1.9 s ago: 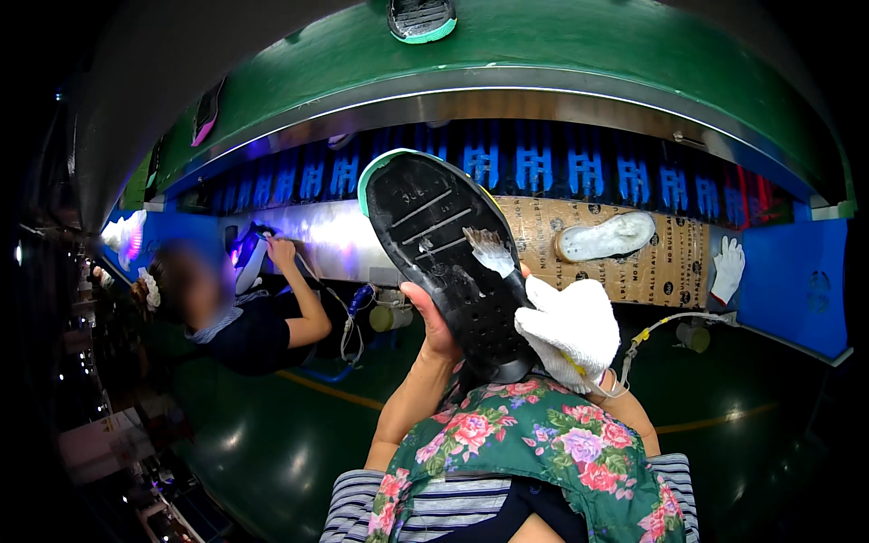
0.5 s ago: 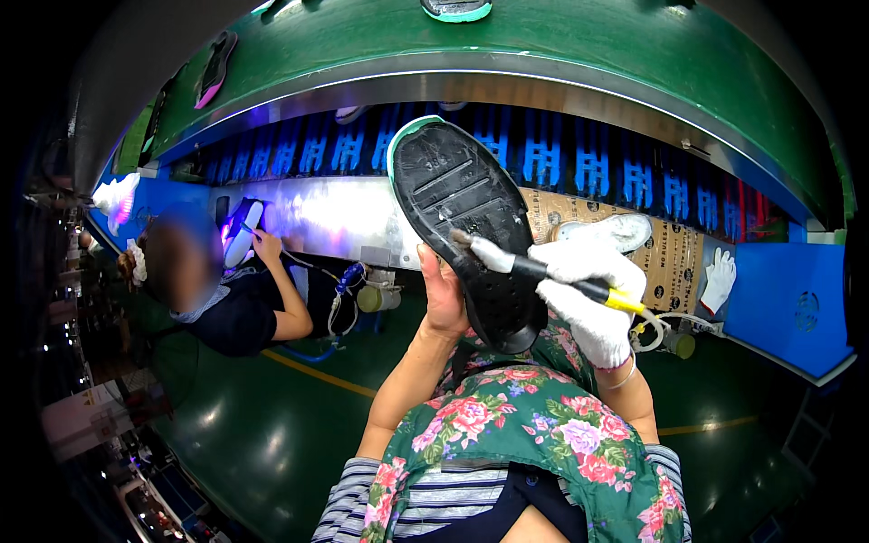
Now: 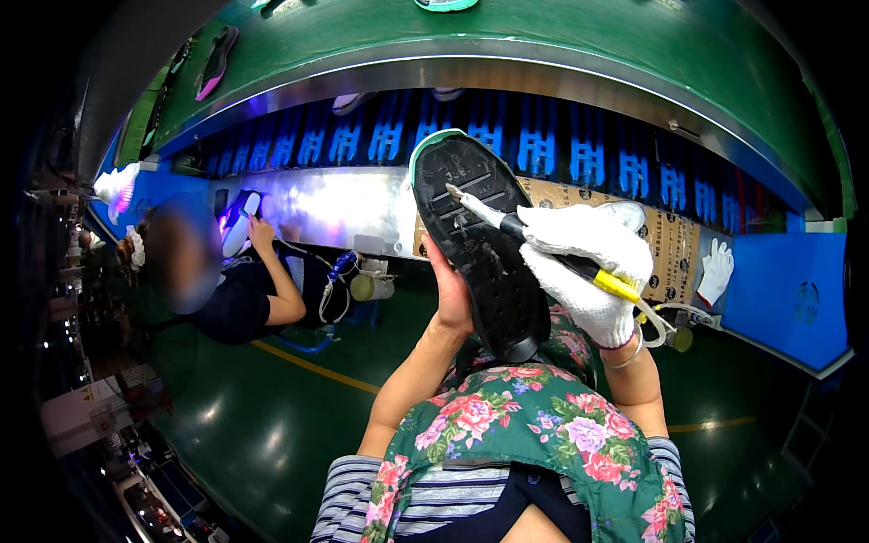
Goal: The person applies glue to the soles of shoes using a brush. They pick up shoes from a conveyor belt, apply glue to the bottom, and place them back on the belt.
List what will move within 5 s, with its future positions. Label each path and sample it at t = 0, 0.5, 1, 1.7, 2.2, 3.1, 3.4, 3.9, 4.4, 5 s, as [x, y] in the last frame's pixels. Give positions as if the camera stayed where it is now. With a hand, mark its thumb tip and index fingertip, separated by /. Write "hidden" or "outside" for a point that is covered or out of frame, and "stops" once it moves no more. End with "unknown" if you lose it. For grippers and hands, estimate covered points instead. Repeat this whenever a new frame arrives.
black sole with mint-green trim: [481, 242] [514, 247] [524, 249] [485, 249] [439, 211] [402, 174] [392, 185] [399, 178] [456, 167] [481, 196]
glue brush with black and yellow handle: [540, 242] [541, 260] [542, 311] [528, 327] [507, 273] [476, 301] [467, 314] [453, 313] [454, 292] [450, 298]
left hand: [411, 236]/[493, 209] [462, 254]/[536, 232] [468, 270]/[531, 252] [426, 254]/[486, 229] [377, 218]/[491, 203] [344, 181]/[445, 161] [333, 185]/[434, 165] [336, 168]/[437, 158] [389, 132]/[461, 137] [465, 142]/[487, 171]
right hand: [530, 260]/[532, 234] [538, 275]/[523, 255] [534, 316]/[522, 299] [523, 331]/[505, 329] [495, 290]/[480, 283] [468, 311]/[450, 297] [464, 324]/[444, 315] [453, 325]/[439, 312] [452, 305]/[431, 291] [448, 315]/[426, 304]

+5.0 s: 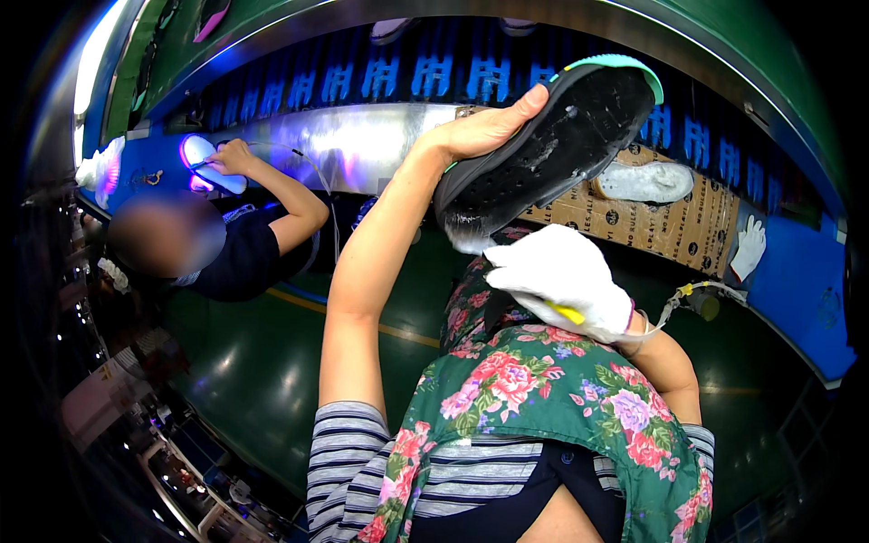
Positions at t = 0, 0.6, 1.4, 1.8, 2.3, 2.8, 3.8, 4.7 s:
black sole with mint-green trim: [550, 149] [546, 177] [536, 159] [544, 178] [521, 148] [576, 162] [555, 177] [560, 207]
glue brush with black and yellow handle: [519, 273] [528, 267] [599, 180] [596, 227] [595, 228] [614, 222] [614, 218] [616, 233]
left hand: [543, 86]/[550, 119] [581, 134]/[554, 170] [529, 148]/[556, 138] [470, 151]/[532, 147] [445, 162]/[569, 143] [514, 201]/[576, 182] [503, 173]/[551, 151] [533, 163]/[549, 176]
right hand: [514, 290]/[494, 280] [528, 282]/[506, 272] [588, 185]/[586, 167] [580, 232]/[580, 217] [581, 242]/[586, 224] [599, 235]/[599, 221] [600, 226]/[609, 204] [604, 236]/[612, 213]

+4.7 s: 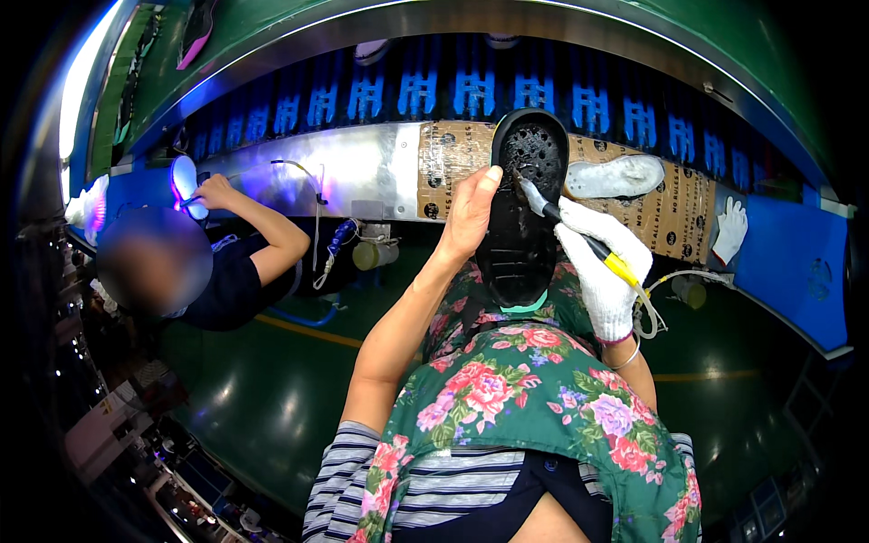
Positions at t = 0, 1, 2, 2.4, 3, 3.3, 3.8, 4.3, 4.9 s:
black sole with mint-green trim: [523, 210] [508, 170] [495, 127] [476, 115] [469, 119] [467, 114] [458, 115] [483, 108] [528, 128]
glue brush with black and yellow handle: [576, 229] [559, 210] [506, 239] [519, 233] [501, 268] [525, 258] [537, 273] [528, 281] [546, 266]
left hand: [491, 170]/[510, 182] [434, 180]/[520, 160] [431, 154]/[551, 137] [404, 161]/[538, 127] [397, 155]/[536, 120] [398, 150]/[526, 108] [377, 150]/[510, 100] [390, 140]/[525, 103] [419, 96]/[550, 106]
right hand: [563, 234]/[569, 210] [550, 215]/[550, 195] [515, 236]/[517, 199] [511, 251]/[513, 228] [490, 280]/[481, 263] [519, 277]/[510, 255] [528, 289]/[530, 275] [525, 296]/[507, 283] [530, 288]/[524, 272]

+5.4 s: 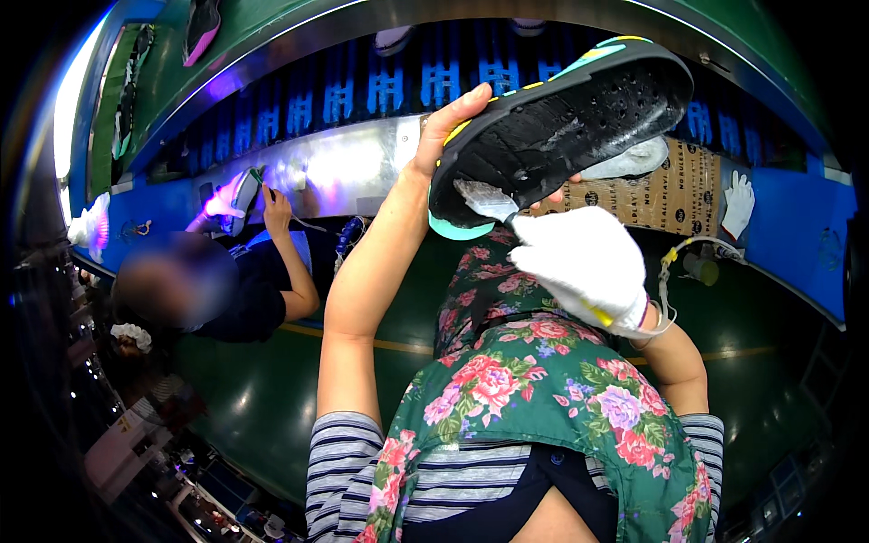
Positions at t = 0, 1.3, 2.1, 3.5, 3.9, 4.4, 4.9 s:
black sole with mint-green trim: [559, 133] [501, 158] [485, 127] outside stops
black sole with pink trim: [202, 27] [202, 27] [202, 27] hidden hidden [211, 38] [264, 212]
glue brush with black and yellow handle: [536, 248] [519, 257] [531, 206] [570, 203] [563, 206] [547, 207] [574, 181]
left hand: [469, 76]/[569, 106] [459, 97]/[525, 124] [399, 111]/[494, 96] outside outside [240, 69]/[237, 65] [224, 242]/[204, 252]
right hand: [530, 270]/[511, 259] [531, 277]/[499, 273] [525, 223]/[520, 208] [560, 205]/[564, 187] [553, 211]/[555, 190] [539, 213]/[539, 194] [566, 185]/[565, 165]

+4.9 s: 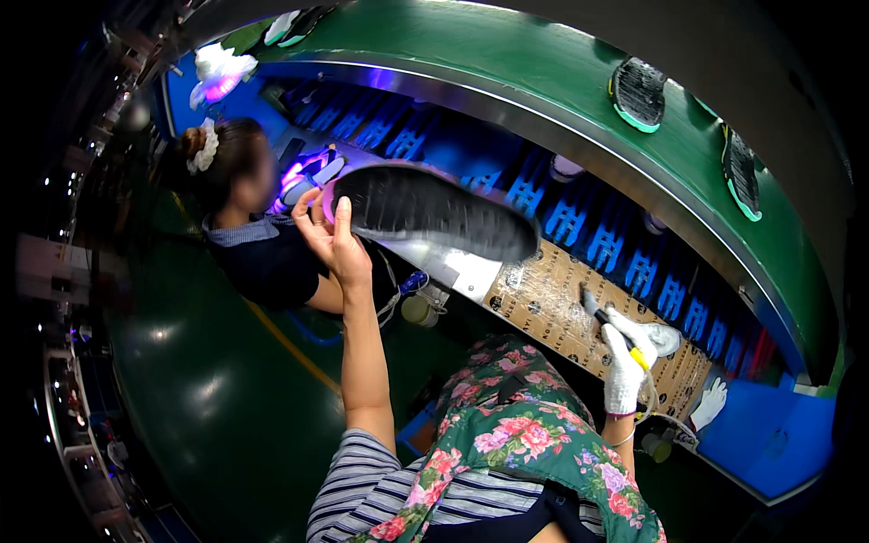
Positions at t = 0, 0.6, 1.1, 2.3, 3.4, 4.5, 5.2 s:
black sole with pink trim: [432, 212] [527, 331] [554, 309] [585, 319] [556, 292] [542, 243] [552, 237]
glue brush with black and yellow handle: [614, 330] [585, 325] [598, 324] [626, 323] [600, 328] [564, 344] [555, 363]
left hand: [343, 201]/[319, 192] [506, 306]/[532, 297] [502, 275]/[576, 286] [534, 303]/[600, 305] [513, 278]/[560, 281] [491, 237]/[571, 256] [492, 211]/[580, 243]
right hand: [607, 330]/[613, 316] [575, 341]/[583, 327] [588, 336]/[595, 321] [612, 334]/[619, 319] [587, 341]/[592, 326] [552, 353]/[552, 340] [542, 372]/[543, 356]

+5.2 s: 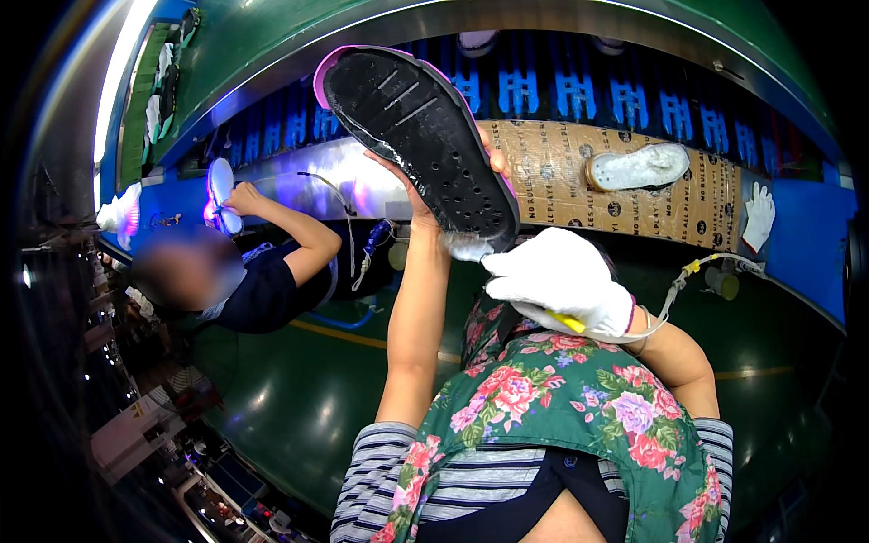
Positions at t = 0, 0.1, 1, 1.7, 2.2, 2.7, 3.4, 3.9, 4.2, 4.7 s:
black sole with pink trim: [424, 147] [419, 145] [495, 132] [525, 144] [528, 167] [504, 146] [492, 175] [491, 174] [514, 167] [496, 151]
glue brush with black and yellow handle: [519, 281] [518, 284] [517, 272] [521, 255] [524, 277] [560, 173] [544, 223] [532, 213] [535, 201] [518, 213]
left hand: [360, 158]/[476, 124] [358, 159]/[472, 121] [421, 108]/[497, 104] [483, 92]/[536, 126] [529, 109]/[545, 164] [481, 125]/[520, 124] [421, 192]/[502, 154] [436, 197]/[521, 158] [471, 208]/[535, 175] [450, 187]/[541, 153]
right hand: [511, 296]/[495, 284] [515, 299]/[499, 288] [513, 297]/[495, 289] [520, 273]/[497, 265] [533, 285]/[503, 276] [556, 190]/[552, 175] [540, 236]/[533, 223] [532, 238]/[508, 214] [530, 228]/[511, 198] [516, 221]/[509, 204]

